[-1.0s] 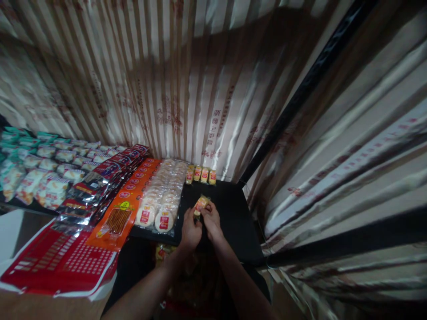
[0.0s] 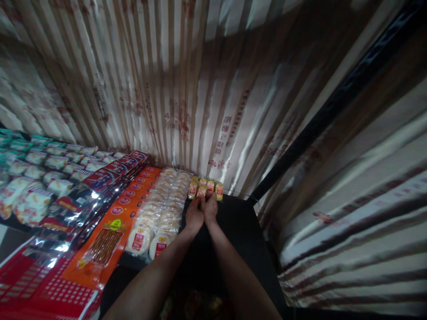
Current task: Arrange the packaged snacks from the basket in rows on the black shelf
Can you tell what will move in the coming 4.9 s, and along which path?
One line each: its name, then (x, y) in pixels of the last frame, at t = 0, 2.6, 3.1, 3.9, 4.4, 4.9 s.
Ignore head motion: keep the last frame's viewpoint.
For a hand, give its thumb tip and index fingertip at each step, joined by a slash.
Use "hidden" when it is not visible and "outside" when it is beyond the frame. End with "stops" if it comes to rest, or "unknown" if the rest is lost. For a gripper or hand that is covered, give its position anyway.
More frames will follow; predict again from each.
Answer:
small yellow snack packet with red label: hidden (183, 316) outside (207, 243) (211, 216) (211, 198)
right hand: (204, 196)/(206, 193) (189, 319)/(181, 302) outside/(182, 306) (206, 253)/(209, 240) (211, 224)/(213, 215) (213, 207)/(214, 200)

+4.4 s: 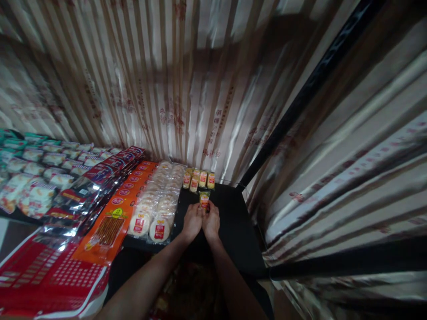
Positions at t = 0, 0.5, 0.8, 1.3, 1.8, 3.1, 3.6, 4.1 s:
small yellow snack packet with red label: (204, 201) (204, 186) stops
left hand: (198, 209)/(202, 205) (201, 195)/(204, 193) (197, 196)/(198, 193) (197, 195)/(198, 190) (196, 197)/(199, 193) (187, 276)/(194, 268) unknown
right hand: (204, 208)/(206, 201) (206, 194)/(207, 188) (203, 191)/(203, 190) (203, 191)/(202, 188) (204, 195)/(201, 188) (194, 271)/(192, 268) unknown

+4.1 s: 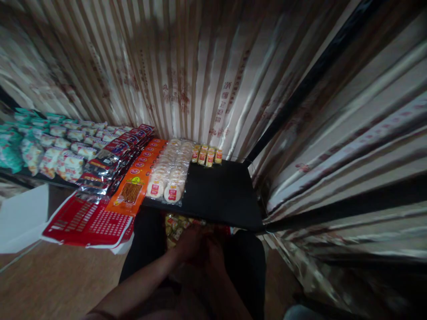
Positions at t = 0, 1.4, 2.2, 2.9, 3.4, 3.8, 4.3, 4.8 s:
small yellow snack packet with red label: hidden (200, 178) (195, 160) stops
left hand: (200, 237)/(205, 233) (200, 190)/(201, 183) (199, 169)/(198, 165) (200, 173)/(200, 169) (201, 213)/(207, 210) (190, 252)/(195, 245) (183, 246)/(189, 239) unknown
right hand: (206, 232)/(203, 232) (202, 183)/(203, 179) (199, 167)/(199, 163) (200, 174)/(199, 167) (206, 213)/(199, 205) (201, 255)/(194, 243) (203, 242)/(198, 235) (201, 233)/(202, 222)

